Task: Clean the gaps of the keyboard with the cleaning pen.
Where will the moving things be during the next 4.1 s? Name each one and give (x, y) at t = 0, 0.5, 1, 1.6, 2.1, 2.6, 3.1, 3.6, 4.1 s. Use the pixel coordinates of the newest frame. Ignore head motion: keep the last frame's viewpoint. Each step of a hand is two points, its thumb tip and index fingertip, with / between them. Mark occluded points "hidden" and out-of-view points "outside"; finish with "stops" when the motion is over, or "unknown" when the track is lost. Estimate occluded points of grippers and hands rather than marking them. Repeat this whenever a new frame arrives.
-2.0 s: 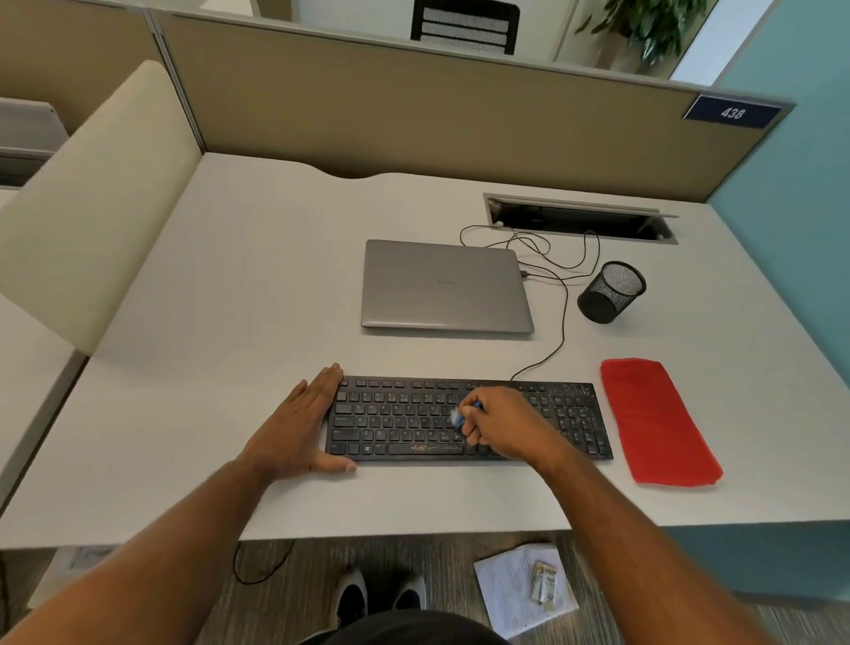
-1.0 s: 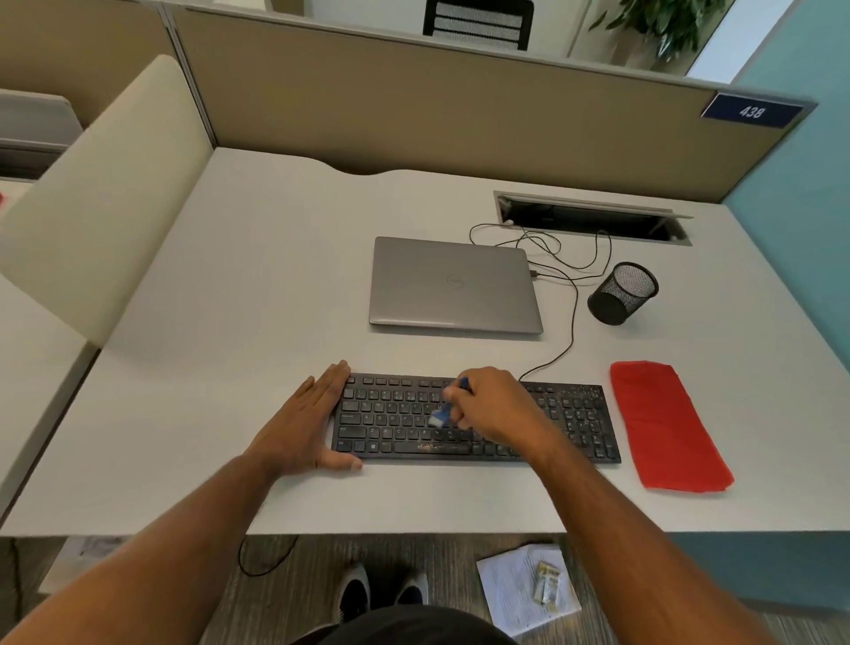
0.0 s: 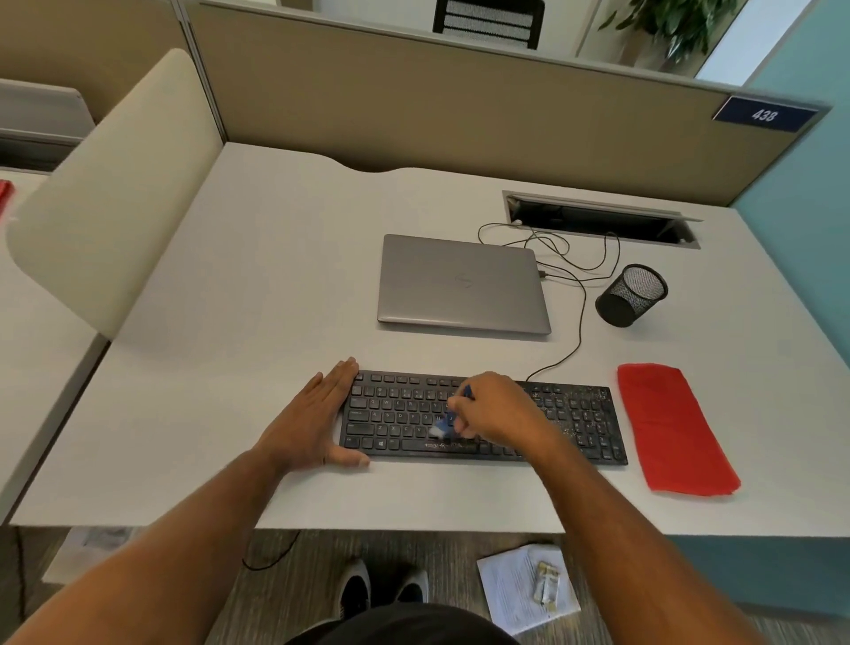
blue cleaning pen with brush tip: (452, 415) (444, 431) (433, 407) (424, 411) (433, 431) (469, 434) (457, 412) (458, 434) (463, 428)
right hand: (454, 405)/(458, 415) (449, 412)/(446, 433) (433, 395)/(435, 417) (429, 396)/(422, 414) (438, 420)/(442, 427) (469, 415)/(475, 428) (462, 400)/(457, 413) (461, 415)/(459, 427) (465, 420)/(458, 428)

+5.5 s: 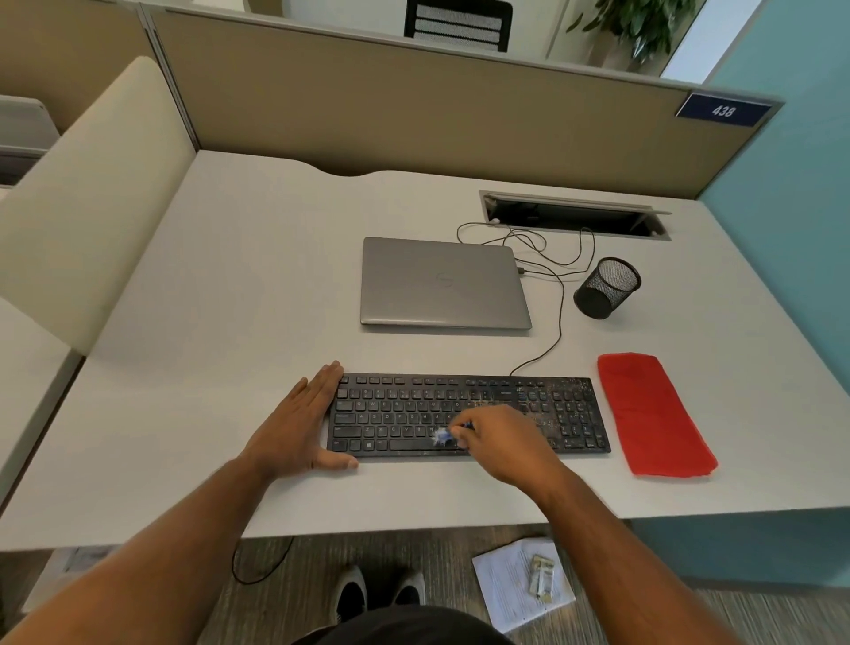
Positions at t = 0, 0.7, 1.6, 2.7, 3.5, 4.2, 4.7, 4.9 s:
blue cleaning pen with brush tip: (453, 432) (466, 398) (467, 407) (471, 416) (479, 416) (477, 390) stops
right hand: (456, 423)/(451, 430) (482, 410)/(456, 398) (476, 406)/(460, 416) (479, 413)/(466, 423) (482, 412)/(472, 418) (483, 385)/(475, 393) stops

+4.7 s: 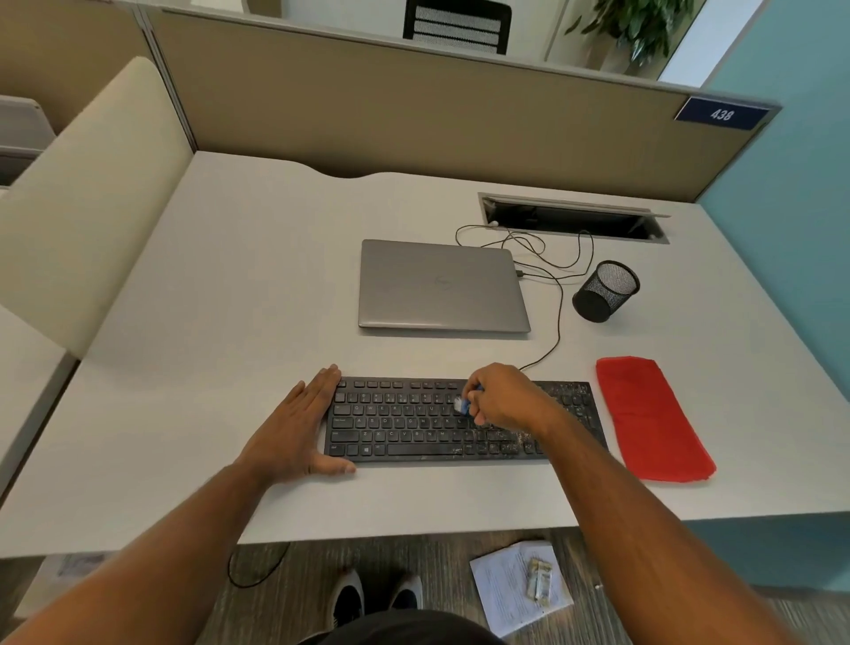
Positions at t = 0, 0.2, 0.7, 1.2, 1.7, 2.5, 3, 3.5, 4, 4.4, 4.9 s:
blue cleaning pen with brush tip: (469, 399) (472, 395) (479, 397) (492, 381) (489, 394) (516, 399) (470, 386) (512, 403) (493, 393) (497, 406) (492, 416)
right hand: (473, 396)/(465, 400) (479, 393)/(470, 396) (487, 394)/(478, 399) (496, 381)/(487, 386) (489, 385)/(485, 392) (517, 395)/(520, 400) (474, 384)/(466, 392) (515, 398)/(515, 403) (501, 393)/(491, 396) (502, 403)/(491, 408) (501, 411)/(494, 417)

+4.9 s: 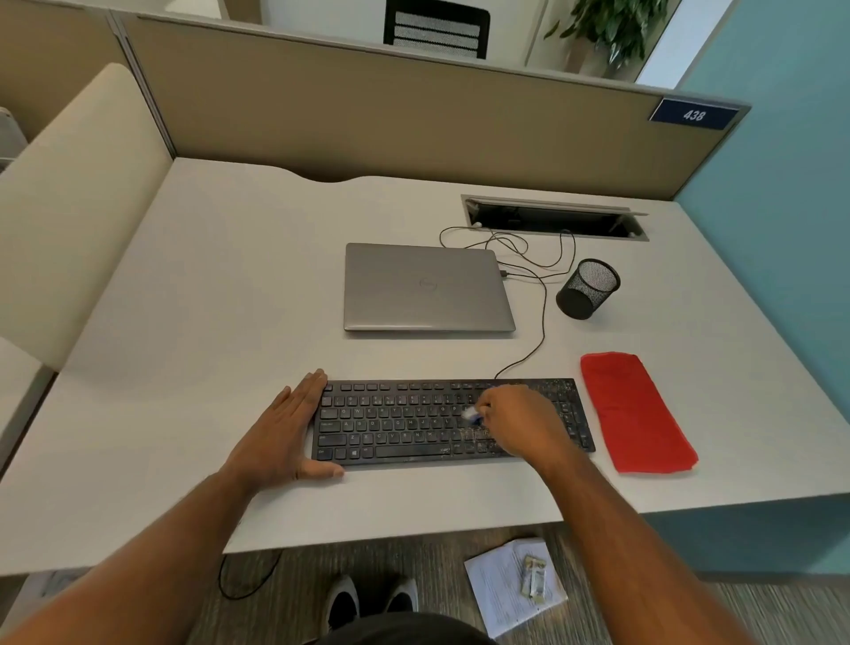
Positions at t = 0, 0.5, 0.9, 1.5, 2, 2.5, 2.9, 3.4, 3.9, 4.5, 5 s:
blue cleaning pen with brush tip: (478, 415) (496, 417) (486, 428) (487, 429) (478, 413) (489, 429) (490, 425) (476, 409) (477, 435) (470, 445) (461, 429)
right hand: (487, 410)/(480, 416) (503, 414)/(498, 420) (492, 420)/(488, 428) (492, 423)/(485, 433) (485, 409)/(473, 413) (496, 423)/(495, 432) (499, 419)/(495, 429) (485, 403)/(475, 408) (481, 422)/(478, 433) (479, 432)/(465, 438) (473, 424)/(457, 428)

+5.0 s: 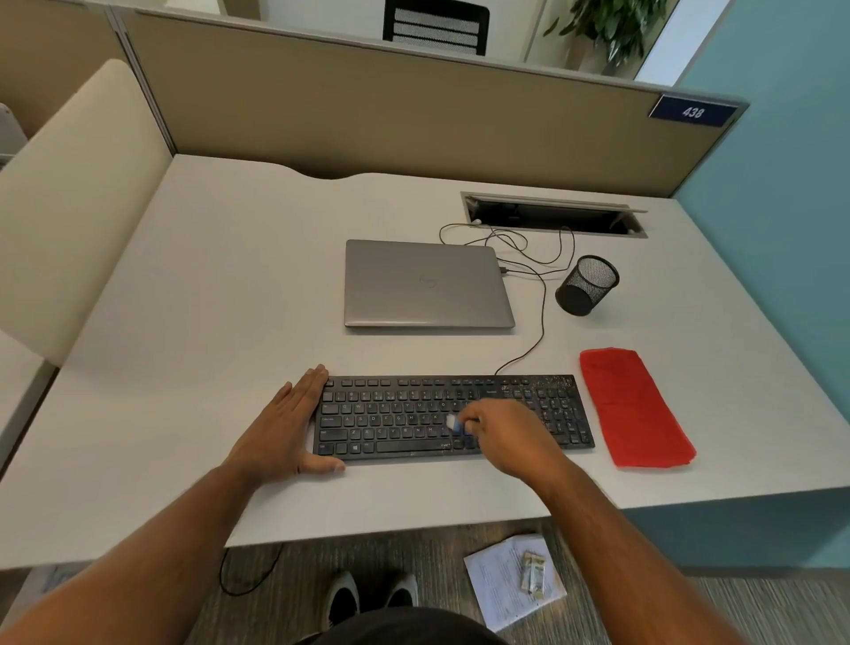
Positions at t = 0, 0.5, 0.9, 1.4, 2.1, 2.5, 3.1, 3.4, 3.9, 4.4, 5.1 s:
blue cleaning pen with brush tip: (461, 423) (460, 434) (488, 435) (484, 418) (482, 433) (484, 442) (460, 432) (458, 470) (456, 454) (361, 464) (362, 455)
right hand: (473, 418)/(457, 422) (465, 425)/(457, 434) (493, 427)/(490, 436) (502, 424)/(481, 422) (502, 438)/(479, 435) (498, 440)/(480, 444) (467, 424)/(460, 436) (463, 453)/(458, 462) (461, 449)/(451, 458) (369, 466)/(356, 453) (383, 463)/(363, 444)

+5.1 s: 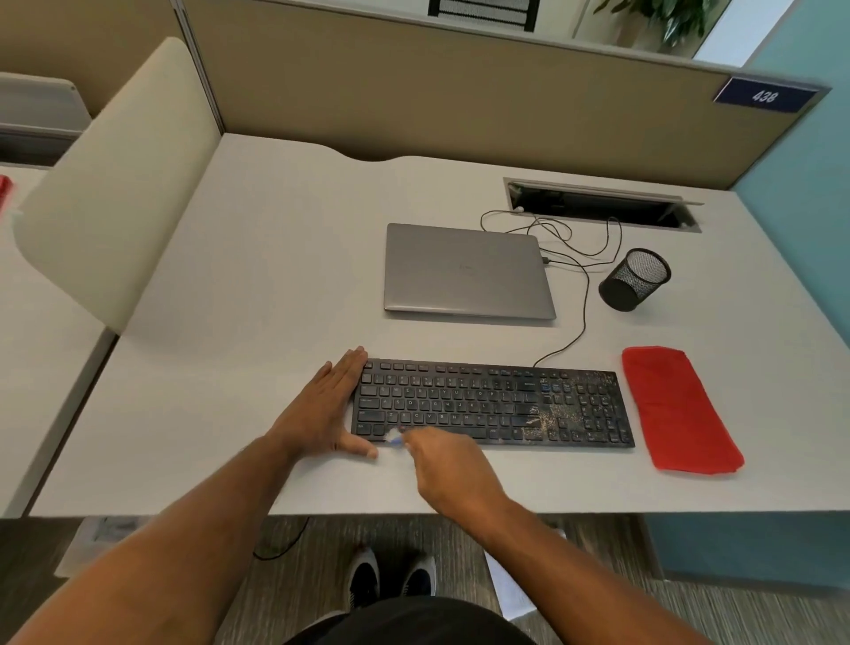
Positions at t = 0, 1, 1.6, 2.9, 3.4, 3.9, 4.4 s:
blue cleaning pen with brush tip: (401, 438) (431, 437) (450, 427) (414, 426) (482, 428) (496, 423) (464, 439)
right hand: (422, 448)/(401, 427) (443, 443)/(425, 429) (466, 423)/(453, 424) (428, 424)/(415, 424) (485, 417)/(488, 422) (509, 423)/(499, 431) (486, 447)/(469, 443)

